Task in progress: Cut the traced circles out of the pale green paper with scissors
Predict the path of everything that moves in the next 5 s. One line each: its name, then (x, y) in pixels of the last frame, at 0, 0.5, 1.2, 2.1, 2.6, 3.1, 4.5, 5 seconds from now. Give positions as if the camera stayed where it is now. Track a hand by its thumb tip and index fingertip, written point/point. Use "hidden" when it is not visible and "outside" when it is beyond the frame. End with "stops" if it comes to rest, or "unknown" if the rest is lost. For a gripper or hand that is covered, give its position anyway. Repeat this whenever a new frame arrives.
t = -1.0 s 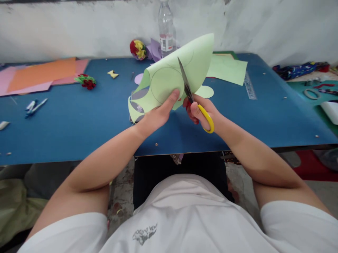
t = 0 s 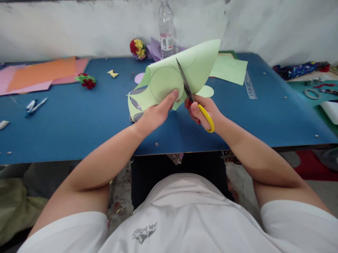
left hand: (177, 88)/(174, 107) (179, 87)/(174, 104) (177, 88)/(177, 97) (175, 87)/(175, 95) (171, 87)/(172, 92) (171, 86)/(165, 98) (169, 87)/(163, 94) (166, 87)/(160, 94)
right hand: (189, 103)/(187, 110) (189, 103)/(188, 110) (190, 104)/(191, 111) (190, 104)/(192, 112) stops

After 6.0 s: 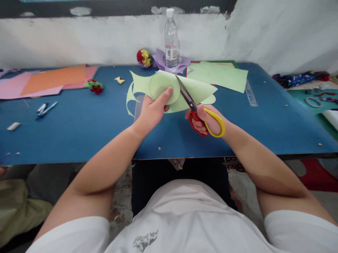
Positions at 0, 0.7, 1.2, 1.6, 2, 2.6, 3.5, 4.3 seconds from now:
pale green paper with traced circles: (171, 89) (169, 91) (176, 86) (181, 91) (184, 92) stops
left hand: (176, 84)/(169, 96) (176, 87)/(170, 97) (174, 87)/(171, 95) (178, 94)/(177, 94) (185, 100)/(179, 97) (187, 101)/(183, 97) (186, 101)/(184, 95) (185, 100)/(181, 92)
right hand: (197, 103)/(188, 119) (199, 99)/(185, 116) (200, 100)/(185, 114) (195, 105)/(185, 117) (196, 106)/(184, 116) (196, 109)/(187, 114) stops

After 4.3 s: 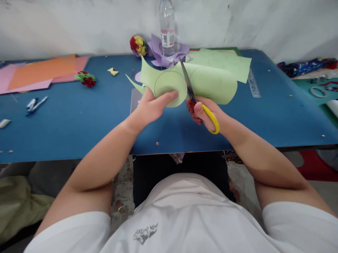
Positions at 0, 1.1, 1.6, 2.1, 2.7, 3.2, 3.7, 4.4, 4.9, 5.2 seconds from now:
left hand: (183, 92)/(179, 83) (177, 93)/(176, 85) (176, 92)/(177, 86) (174, 92)/(175, 89) (171, 92)/(171, 89) (170, 90)/(172, 86) (170, 90)/(172, 86) (169, 92)/(174, 86) (170, 92)/(171, 90) (171, 92)/(170, 91)
right hand: (193, 103)/(190, 112) (192, 104)/(192, 112) (192, 102)/(193, 112) (191, 103)/(196, 113) (191, 103)/(195, 113) (191, 102)/(195, 112) (190, 102)/(197, 112) (189, 101)/(192, 112) stops

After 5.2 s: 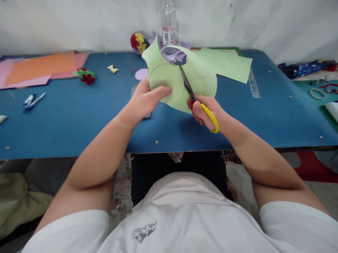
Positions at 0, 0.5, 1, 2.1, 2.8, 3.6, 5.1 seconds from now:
left hand: (171, 90)/(171, 89) (171, 92)/(170, 90) (171, 91)/(170, 90) (171, 90)/(171, 90) (171, 90)/(171, 90) (170, 87)/(170, 89) (170, 76)/(170, 83)

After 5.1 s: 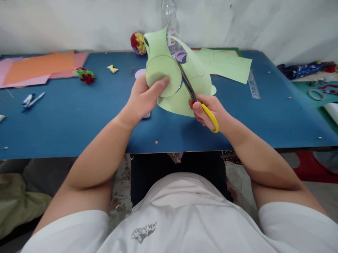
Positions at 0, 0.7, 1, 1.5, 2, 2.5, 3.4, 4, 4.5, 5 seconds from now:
pale green paper with traced circles: (176, 77) (179, 76) (179, 77) (179, 78) (179, 77) (177, 77) (172, 79) (170, 79) stops
left hand: (170, 76)/(170, 83) (176, 81)/(175, 84) (177, 81)/(176, 86) (180, 79)/(169, 94) (179, 78)/(167, 93) (177, 79)/(167, 92) (179, 78)/(161, 93) (174, 73)/(169, 84) (174, 73)/(171, 83) (175, 73)/(170, 80)

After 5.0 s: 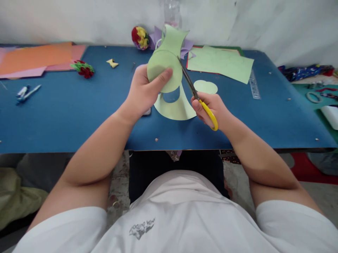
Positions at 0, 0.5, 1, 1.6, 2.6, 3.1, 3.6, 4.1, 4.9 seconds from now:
pale green paper with traced circles: (170, 73) (172, 76) (173, 77) (172, 78) (173, 80) (172, 80) (171, 80) (170, 79) (169, 73)
left hand: (178, 68)/(172, 76) (178, 73)/(171, 84) (180, 75)/(174, 84) (180, 75)/(174, 82) (184, 76)/(175, 84) (183, 76)/(176, 82) (179, 76)/(173, 83) (179, 78)/(169, 85) (176, 63)/(164, 82)

